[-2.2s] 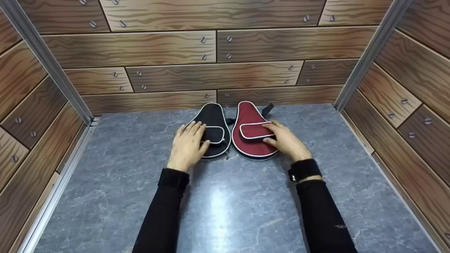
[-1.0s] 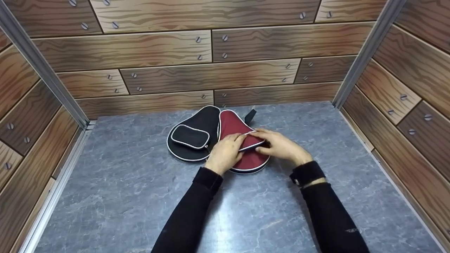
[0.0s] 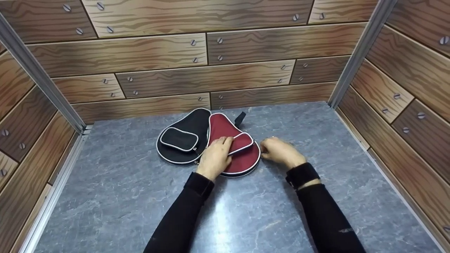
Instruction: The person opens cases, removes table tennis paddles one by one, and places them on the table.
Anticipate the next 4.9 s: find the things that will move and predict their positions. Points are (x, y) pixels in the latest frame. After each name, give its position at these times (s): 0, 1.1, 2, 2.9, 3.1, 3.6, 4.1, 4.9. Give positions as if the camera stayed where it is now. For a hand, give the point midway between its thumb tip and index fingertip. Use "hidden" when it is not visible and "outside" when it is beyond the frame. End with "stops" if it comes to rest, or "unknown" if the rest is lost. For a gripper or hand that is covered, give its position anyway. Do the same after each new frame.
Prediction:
red paddle case: (232, 146) (224, 143) (227, 145) (238, 150) (242, 151) (249, 160) stops
left hand: (237, 151) (230, 147) (237, 149) (251, 155) (255, 158) (256, 169) (252, 170) (251, 165)
right hand: (268, 159) (263, 163) (267, 161) (280, 150) (282, 148) stops

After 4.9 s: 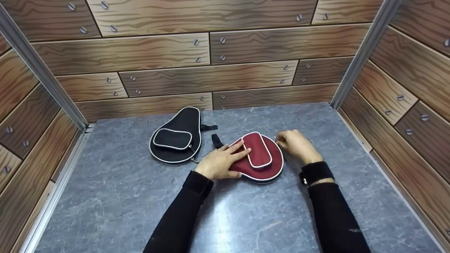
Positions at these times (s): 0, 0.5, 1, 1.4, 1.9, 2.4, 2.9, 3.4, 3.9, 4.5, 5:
red paddle case: (249, 159) (248, 157) (242, 149) (239, 142) (238, 139) (238, 139) (238, 139) (238, 140) (237, 141) (238, 148) (236, 152)
left hand: (252, 165) (250, 161) (247, 154) (246, 149) (245, 144) (245, 144) (245, 144) (244, 147) (243, 155) (250, 168) (253, 175)
right hand: (282, 147) (283, 148) (282, 149) (280, 150) (276, 152) (270, 154) (265, 157) (268, 155) (271, 152) stops

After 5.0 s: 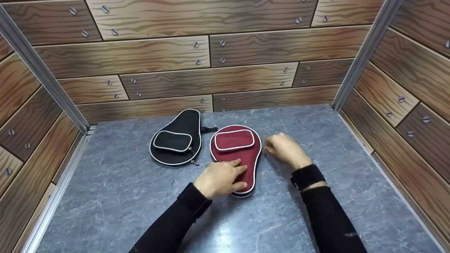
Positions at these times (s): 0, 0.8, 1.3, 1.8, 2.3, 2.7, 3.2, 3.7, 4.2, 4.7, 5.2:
red paddle case: (236, 155) (237, 155) (235, 159) (233, 160) (232, 158) (231, 156) (227, 152) (223, 148) (220, 144) stops
left hand: (253, 177) (246, 166) (249, 172) (249, 171) (249, 167) (248, 165) (246, 160) (241, 154) (240, 149) stops
right hand: (271, 152) (270, 152) (266, 152) (265, 153) (263, 156) (263, 156) (261, 156) (263, 156) (265, 157) (266, 162) (267, 160)

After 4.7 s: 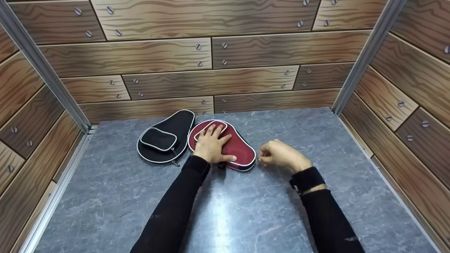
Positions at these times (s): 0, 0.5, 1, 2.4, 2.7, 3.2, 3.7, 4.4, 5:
red paddle case: (221, 145) (221, 145) (224, 146) (224, 147) (225, 147) (225, 147) (226, 151) (231, 162) (231, 166)
left hand: (239, 150) (240, 150) (241, 152) (242, 153) (242, 153) (241, 154) (240, 159) (235, 174) (239, 184)
right hand: (266, 164) (267, 162) (274, 154) (278, 166) (273, 169) (269, 169) (265, 151) (262, 151) (264, 155)

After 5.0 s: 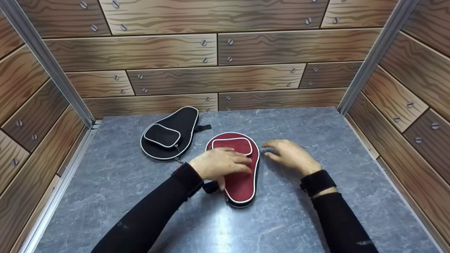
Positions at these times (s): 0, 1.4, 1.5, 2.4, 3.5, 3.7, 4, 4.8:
red paddle case: (235, 164) (233, 165) (233, 165) (230, 162) (225, 160) (224, 160) (223, 161) (221, 163)
left hand: (242, 183) (251, 190) (250, 191) (240, 186) (228, 184) (228, 181) (228, 181) (226, 190)
right hand: (268, 153) (267, 157) (267, 159) (264, 164) (273, 159) (274, 159) (272, 157) (263, 170)

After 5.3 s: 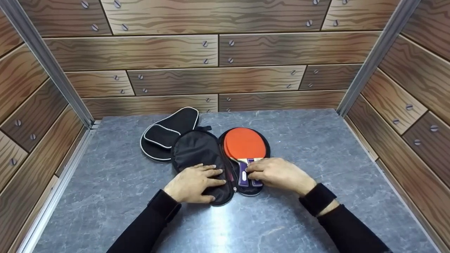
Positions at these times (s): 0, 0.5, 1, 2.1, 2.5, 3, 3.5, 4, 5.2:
red paddle with purple handle: (247, 148) (248, 145) (252, 136) (292, 115) (307, 118) (318, 121) (324, 122) stops
right hand: (258, 179) (260, 173) (268, 154) (313, 128) (326, 130) (335, 134) (335, 138) (334, 141) (312, 127)

